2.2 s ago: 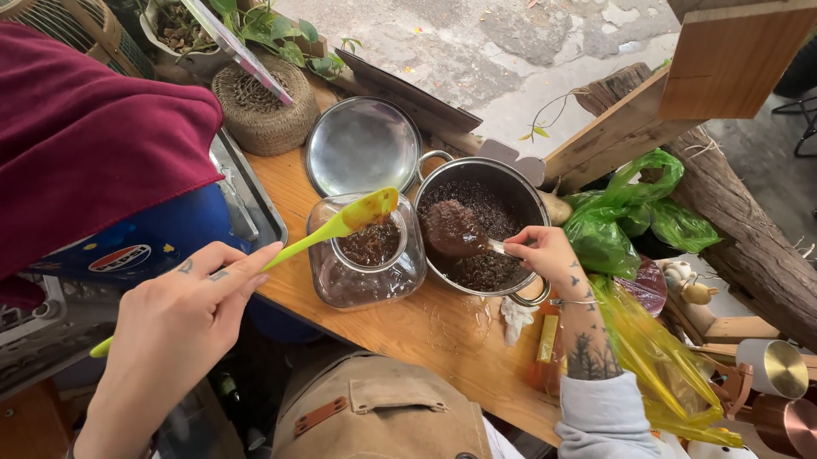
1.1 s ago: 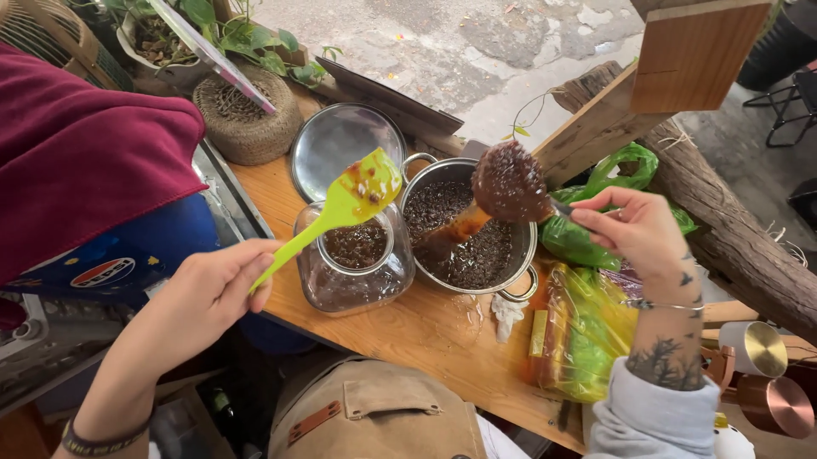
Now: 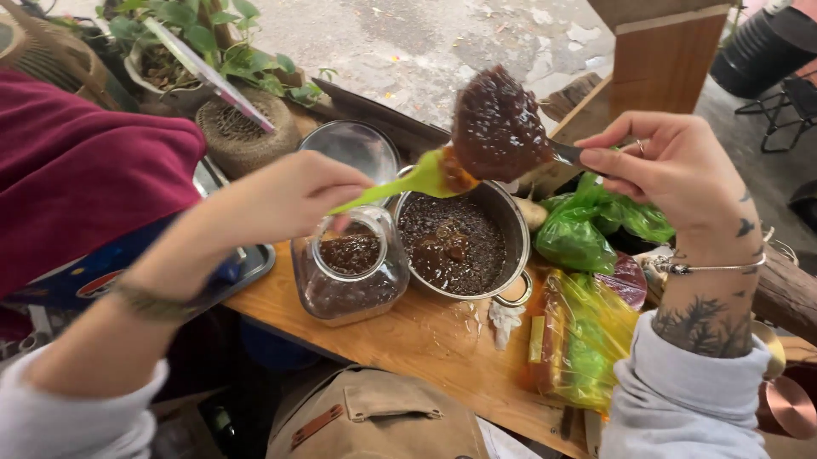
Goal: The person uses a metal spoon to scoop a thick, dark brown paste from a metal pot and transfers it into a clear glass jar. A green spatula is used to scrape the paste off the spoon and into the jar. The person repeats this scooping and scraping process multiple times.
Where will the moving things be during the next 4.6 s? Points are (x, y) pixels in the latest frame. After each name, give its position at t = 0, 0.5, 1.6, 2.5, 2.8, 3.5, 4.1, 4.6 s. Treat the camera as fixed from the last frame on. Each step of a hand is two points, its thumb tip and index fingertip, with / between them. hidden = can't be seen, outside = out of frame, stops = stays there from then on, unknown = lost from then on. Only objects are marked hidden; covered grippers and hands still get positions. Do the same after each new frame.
green silicone spatula: (396, 187) (276, 249) (270, 229) (276, 229) (273, 235) (277, 254) (279, 247) (271, 249)
large metal spoon: (534, 143) (393, 194) (381, 217) (386, 215) (398, 213) (403, 209) (396, 203) (380, 200)
left hand: (361, 202)/(359, 229) (216, 272)/(240, 302) (190, 273)/(226, 247) (153, 290)/(211, 240) (157, 290)/(212, 245) (142, 300)/(215, 265) (142, 308)/(210, 259) (157, 315)/(222, 255)
right hand: (577, 158)/(585, 157) (438, 202)/(438, 196) (421, 223)/(424, 219) (416, 225)/(418, 222) (418, 223)/(420, 219) (420, 216)/(423, 212) (423, 216)/(426, 212) (422, 226)/(422, 219)

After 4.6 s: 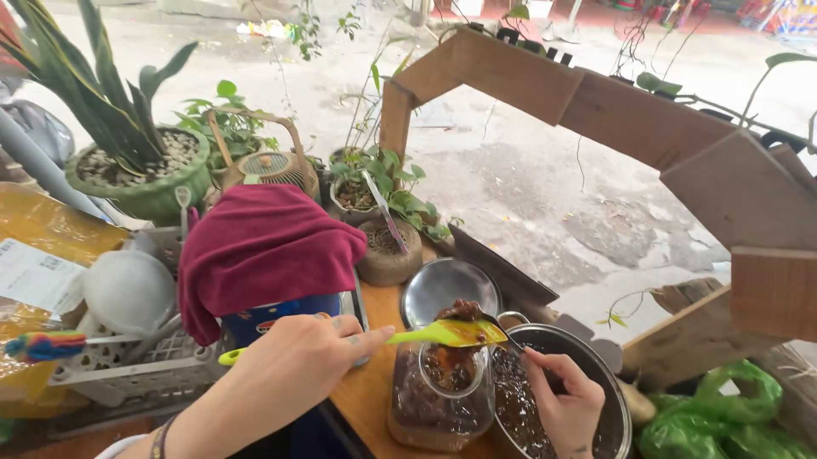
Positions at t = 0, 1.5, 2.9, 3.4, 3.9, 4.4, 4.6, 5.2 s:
green silicone spatula: (419, 335) (416, 337) (419, 334) (418, 340) (418, 343) (414, 355) stops
large metal spoon: (495, 328) (495, 324) (505, 335) (500, 328) (499, 327) (505, 322) (511, 321) (537, 292)
left hand: (335, 354)/(387, 328) (338, 356)/(384, 327) (314, 357)/(384, 324) (337, 360)/(389, 333) (348, 361)/(390, 340) (351, 375)/(384, 353) (358, 374)/(385, 355) (360, 372)/(383, 353)
right hand: (526, 361)/(528, 355) (527, 352)/(530, 350) (529, 356)/(533, 355) (536, 357)/(541, 356) (536, 357)/(540, 357) (544, 350)/(549, 353) (551, 351)/(558, 352) (578, 330)/(582, 336)

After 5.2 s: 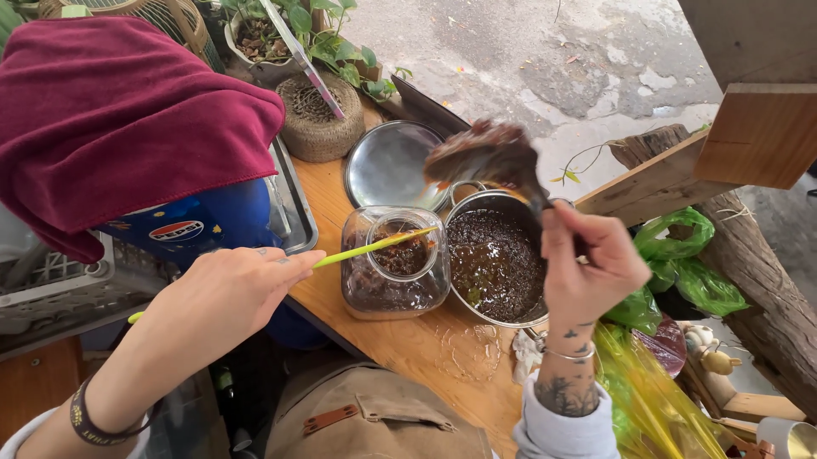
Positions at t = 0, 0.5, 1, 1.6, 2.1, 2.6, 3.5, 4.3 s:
green silicone spatula: (355, 252) (365, 251) (357, 251) (360, 252) (360, 250) (365, 246) (368, 238) (363, 238)
large metal spoon: (508, 166) (623, 180) (517, 237) (474, 231) (480, 235) (482, 248) (496, 257) (545, 272)
left hand: (293, 283)/(319, 256) (299, 280)/(323, 258) (288, 287)/(318, 252) (287, 288)/(320, 253) (286, 287)/(320, 253) (290, 279)/(321, 251) (287, 272)/(328, 236) (277, 268)/(320, 230)
right hand: (556, 210)/(559, 216) (654, 237)/(651, 238) (531, 257)/(535, 257) (485, 249)/(496, 242) (503, 235)/(500, 238) (504, 258)/(500, 266) (518, 265)/(527, 275) (597, 291)/(609, 312)

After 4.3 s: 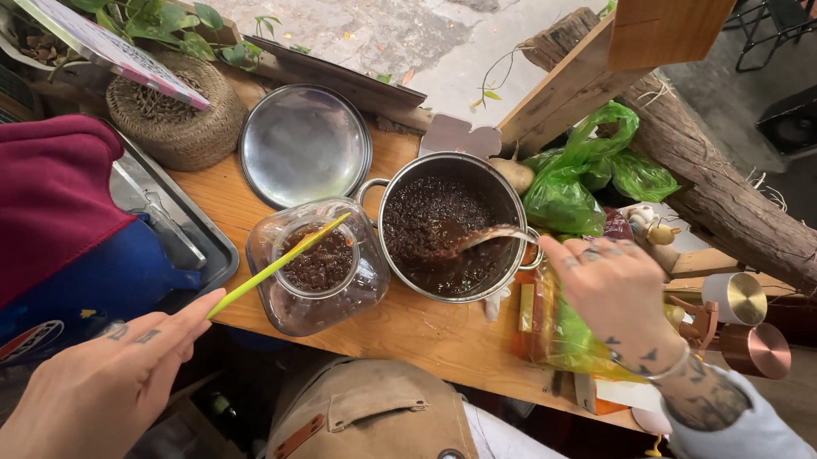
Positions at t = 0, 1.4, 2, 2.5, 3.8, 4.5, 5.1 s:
green silicone spatula: (272, 269) (274, 278) (269, 287) (270, 282) (260, 276) (270, 222) (439, 172)
large metal spoon: (485, 236) (439, 241) (456, 247) (458, 263) (444, 247) (502, 213) (572, 169)
left hand: (176, 348)/(210, 285) (184, 359)/(217, 296) (173, 373)/(209, 310) (183, 367)/(215, 304) (157, 367)/(200, 310) (205, 282)/(233, 261) (408, 170)/(412, 171)
right hand: (541, 242)/(559, 260) (479, 257)/(479, 276) (491, 258)/(486, 269) (474, 274)/(485, 281) (465, 261)/(478, 276) (534, 240)/(546, 271) (609, 198)/(630, 238)

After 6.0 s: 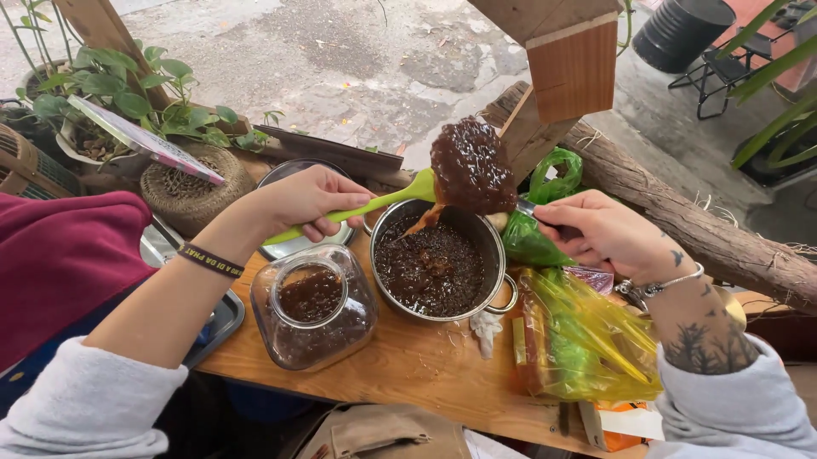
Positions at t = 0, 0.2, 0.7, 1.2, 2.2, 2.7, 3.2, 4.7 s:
green silicone spatula: (380, 203) (386, 205) (293, 213) (231, 303) (212, 291) (182, 285) (172, 288) (141, 281)
large metal spoon: (500, 191) (495, 183) (456, 159) (347, 244) (335, 281) (330, 261) (327, 251) (331, 224)
left hand: (368, 202)/(380, 205) (373, 205)/(386, 208) (255, 227)/(293, 231) (181, 337)/(212, 316) (141, 343)/(178, 319) (96, 366)/(131, 311) (73, 376)/(116, 319) outside/(61, 320)
right hand: (540, 213)/(552, 239) (536, 205)/(548, 233) (504, 175)/(552, 224) (385, 252)/(417, 288) (373, 286)/(385, 298) (368, 268)/(385, 284) (371, 256)/(387, 270) (386, 239)/(402, 252)

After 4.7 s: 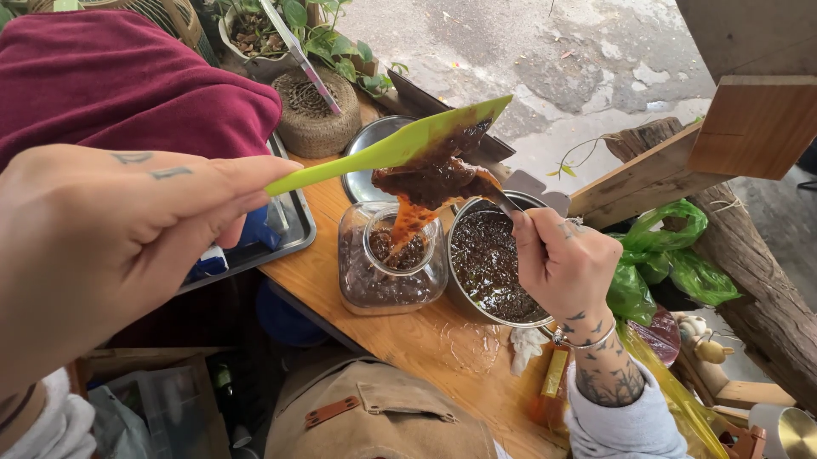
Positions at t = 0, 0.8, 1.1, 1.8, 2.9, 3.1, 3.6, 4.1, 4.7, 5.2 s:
green silicone spatula: (357, 162) (357, 163) (359, 164) (362, 166) (362, 184) (363, 187) (363, 194) (363, 199) (361, 206) (363, 209)
left hand: (227, 184)/(291, 168) (216, 180)/(292, 169) (214, 179)/(286, 168) (222, 195)/(292, 166) (225, 181)/(310, 176) (244, 189)/(310, 180) (248, 204)/(308, 188) (240, 217)/(312, 196) (246, 230)/(310, 206) (253, 229)/(309, 206)

